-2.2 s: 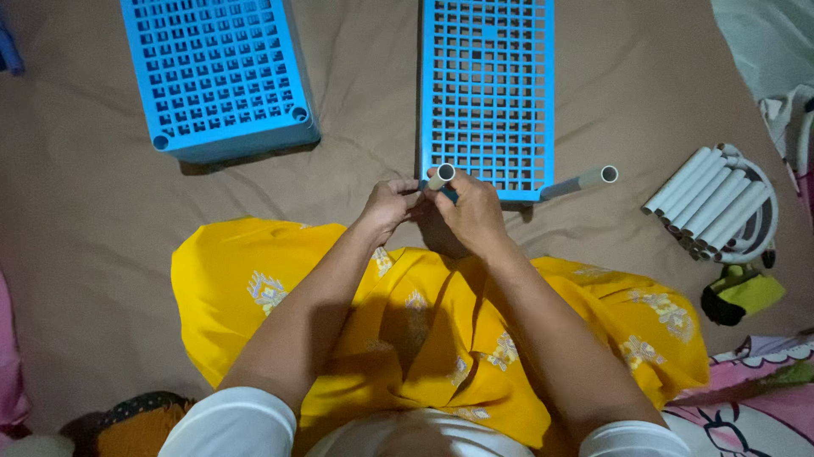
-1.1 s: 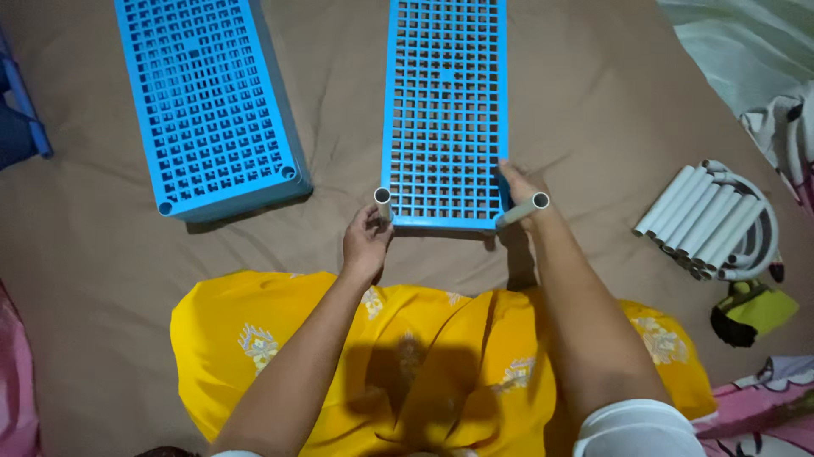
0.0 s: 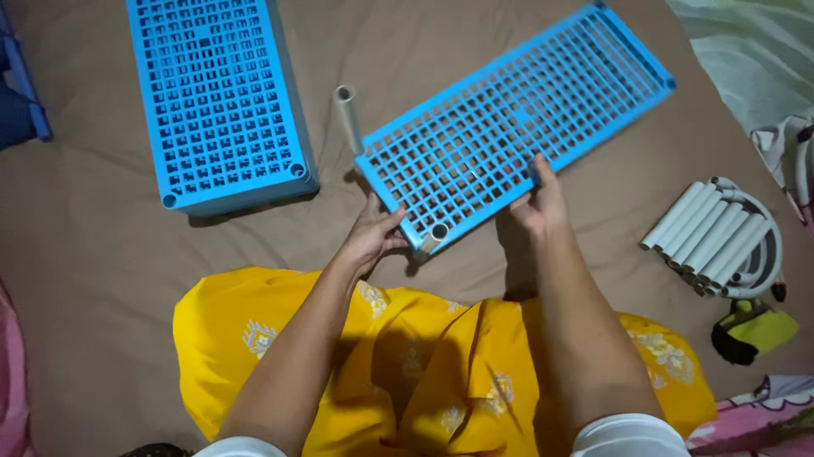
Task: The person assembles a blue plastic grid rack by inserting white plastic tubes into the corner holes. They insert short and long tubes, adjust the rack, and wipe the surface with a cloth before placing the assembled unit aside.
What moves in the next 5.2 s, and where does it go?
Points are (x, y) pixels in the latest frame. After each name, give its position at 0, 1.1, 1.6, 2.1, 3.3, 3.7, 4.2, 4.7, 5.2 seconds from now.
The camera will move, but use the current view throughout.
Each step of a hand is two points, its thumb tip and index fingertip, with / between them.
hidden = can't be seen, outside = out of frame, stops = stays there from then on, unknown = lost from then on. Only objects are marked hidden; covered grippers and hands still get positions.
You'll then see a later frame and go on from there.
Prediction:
blue plastic grid shelf: (519, 121) (489, 130) (467, 143) (471, 100) (461, 100) (461, 101) (462, 119) stops
white plastic tube: (350, 122) (326, 26) (361, 2) hidden hidden hidden hidden hidden hidden
white plastic tube: (672, 215) (672, 215) (672, 215) (672, 215) (672, 215) (672, 215) (680, 188) (657, 181) (643, 163)
left hand: (404, 208)/(398, 187) (434, 175)/(439, 172) (401, 156)/(410, 154) (458, 205)/(445, 175) (397, 200)/(392, 173) (402, 187)/(391, 165) (539, 218)/(540, 211) (548, 225)/(547, 220) (553, 196)/(552, 187)
right hand: (538, 161)/(526, 158) (588, 169)/(583, 171) (623, 191)/(604, 193) (542, 231)/(520, 201) (496, 218)/(494, 212) (527, 197)/(533, 192) (634, 216)/(638, 211) (599, 217)/(600, 204) (598, 204)/(589, 185)

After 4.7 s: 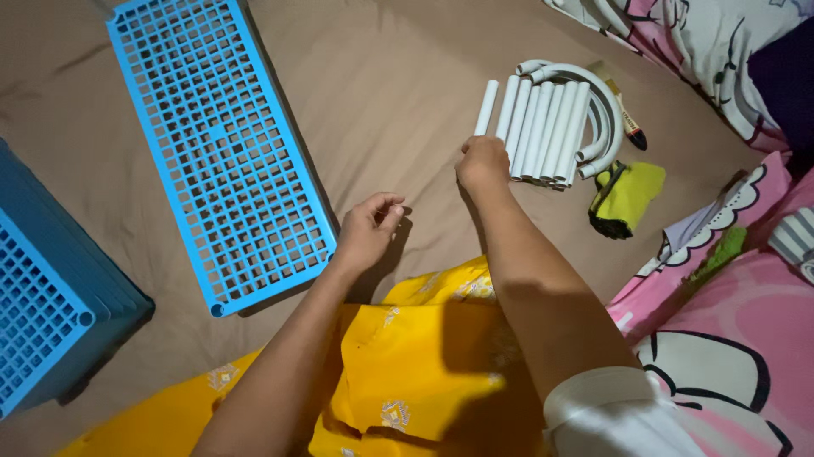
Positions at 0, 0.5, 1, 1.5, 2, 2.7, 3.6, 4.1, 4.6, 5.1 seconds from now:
white plastic tube: (485, 116) (387, 141) (262, 231) (285, 285) (256, 333) (337, 258) (275, 302) (255, 319) (262, 319) (303, 286)
left hand: (400, 209)/(401, 201) (378, 183)/(381, 170) (336, 201)/(337, 197) (306, 267)/(323, 252) (301, 312)/(301, 288) (284, 297)/(296, 284) (294, 302)/(304, 283) (292, 301)/(294, 284) (302, 306)/(294, 287) (314, 287)/(300, 254)
right hand: (468, 166)/(465, 150) (420, 175)/(410, 155) (360, 221)/(350, 212) (335, 262)/(335, 246) (326, 288)/(324, 270) (404, 203)/(397, 210) (360, 245)/(367, 225) (341, 259)/(345, 238) (342, 259)/(342, 249) (376, 234)/(378, 217)

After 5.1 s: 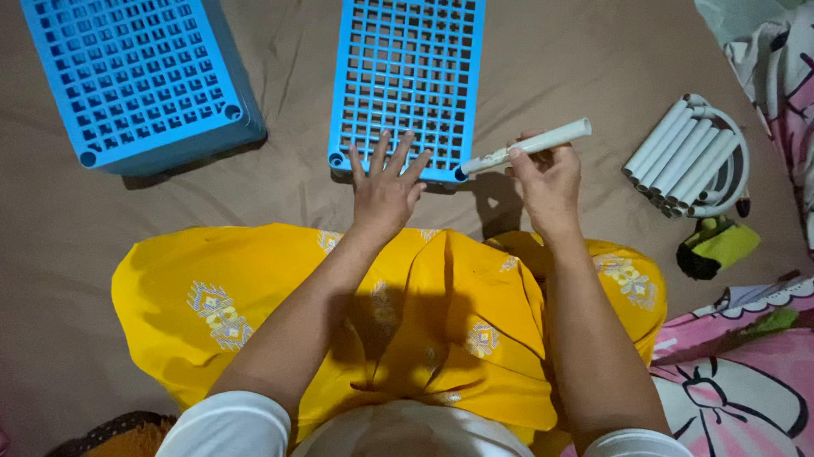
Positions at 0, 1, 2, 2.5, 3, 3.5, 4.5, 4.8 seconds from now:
white plastic tube: (524, 147) (481, 163) (481, 168) (478, 169) (477, 170) stops
left hand: (423, 189)/(428, 153) (392, 185)/(426, 152) (394, 182)/(425, 149) (397, 185)/(424, 151) stops
right hand: (515, 155)/(522, 142) (468, 180)/(474, 150) (472, 181)/(469, 166) (473, 179)/(469, 160) (473, 180)/(472, 154) (471, 181)/(470, 165) stops

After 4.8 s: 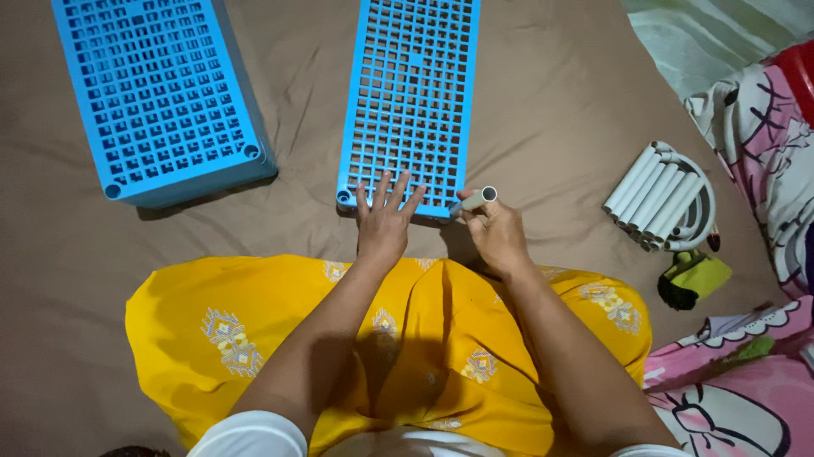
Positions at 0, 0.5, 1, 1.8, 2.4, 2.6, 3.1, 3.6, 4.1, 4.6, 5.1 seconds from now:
blue plastic grid shelf: (415, 74) (415, 74) (416, 69) (440, 63) (436, 63) (436, 65) (435, 73) stops
white plastic tube: (473, 201) (473, 198) (476, 199) (529, 189) (519, 185) (521, 185) (525, 190) stops
white plastic tube: hidden hidden hidden hidden hidden hidden (691, 187) (682, 185) (676, 187) (652, 164) (609, 182)
left hand: (395, 218)/(421, 188) (391, 218)/(421, 186) (375, 196)/(344, 168) (387, 208)/(381, 200) (378, 203)/(374, 195) (376, 202)/(362, 194) (476, 228)/(476, 224) (538, 204)/(537, 204) (559, 204)/(559, 208) (608, 188)/(605, 177) (583, 156)/(572, 135)
right hand: (466, 211)/(462, 193) (463, 212)/(463, 190) (452, 219)/(469, 203) (493, 206)/(500, 202) (486, 203)/(493, 197) (481, 200)/(490, 194) (591, 180)/(597, 171) (651, 212)/(663, 218) (642, 219)/(648, 219) (625, 215)/(616, 205) (608, 223)/(596, 213)

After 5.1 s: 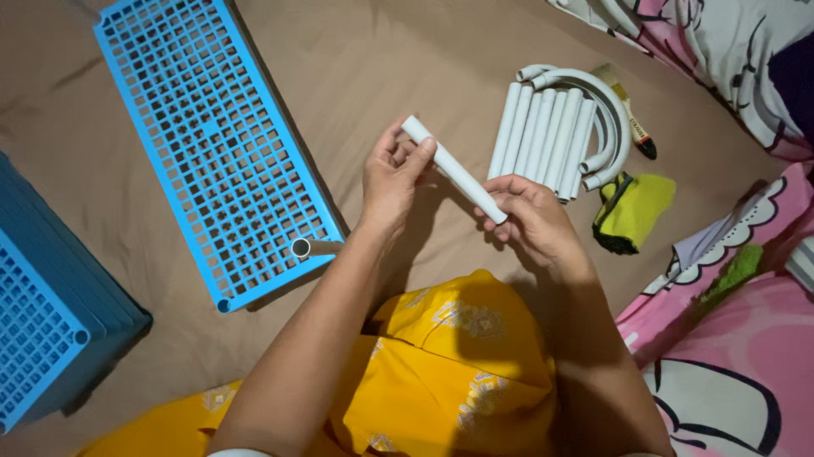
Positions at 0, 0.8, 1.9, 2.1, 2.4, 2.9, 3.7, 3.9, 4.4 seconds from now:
white plastic tube: (454, 170) (466, 179) (275, 260) (277, 258) (274, 258) (276, 257) (271, 247) (248, 254) (215, 271)
left hand: (429, 143)/(417, 120) (415, 214)/(400, 195) (263, 287)/(270, 278) (259, 284)/(275, 278) (262, 292)/(265, 275) (270, 292)/(266, 273) (258, 269)/(257, 246) (257, 267)/(258, 246) (262, 267)/(264, 246)
right hand: (498, 200)/(484, 192) (549, 131)/(532, 134) (303, 243)/(303, 235) (298, 245)/(298, 236) (302, 240)/(301, 234) (293, 249)/(294, 236) (289, 246)/(294, 225) (270, 257)/(270, 232) (248, 272)/(241, 248)

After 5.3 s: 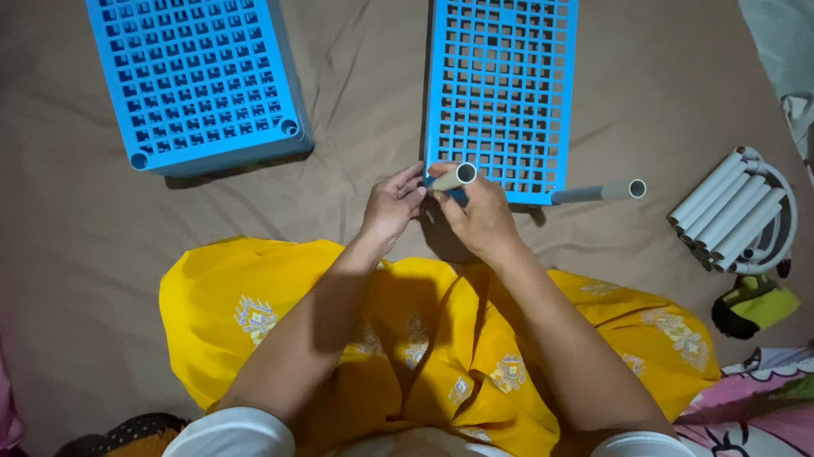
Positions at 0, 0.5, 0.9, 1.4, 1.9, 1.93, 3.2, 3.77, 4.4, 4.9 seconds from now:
blue plastic grid shelf: (504, 58) (504, 58) (504, 58) (487, 38) (492, 22) (495, 18) (520, 84) stops
white plastic tube: (598, 193) (598, 193) (598, 193) (551, 193) (528, 208) (518, 210) (344, 150) stops
white plastic tube: (449, 180) (439, 181) (440, 183) (389, 162) (361, 162) (354, 155) (332, 10) stops
yellow-green and black cloth: (752, 306) (752, 306) (752, 306) (752, 306) (752, 306) (752, 306) (752, 306) (791, 275) (610, 201) (549, 189)
left hand: (422, 190)/(420, 164) (421, 193)/(423, 165) (432, 199)/(425, 161) (398, 177)/(369, 169) (389, 183)/(392, 187) (388, 181)/(389, 182) (414, 188)/(414, 186) (493, 171)/(494, 173) (582, 172)/(566, 158) (520, 174)/(513, 157)
right hand: (437, 193)/(436, 172) (431, 196)/(431, 177) (432, 194)/(430, 171) (534, 211)/(544, 211) (517, 103)/(502, 107) (517, 103)/(503, 107) (696, 170)/(694, 173) (749, 269)/(794, 283) (587, 199)/(590, 157) (592, 162)/(564, 144)

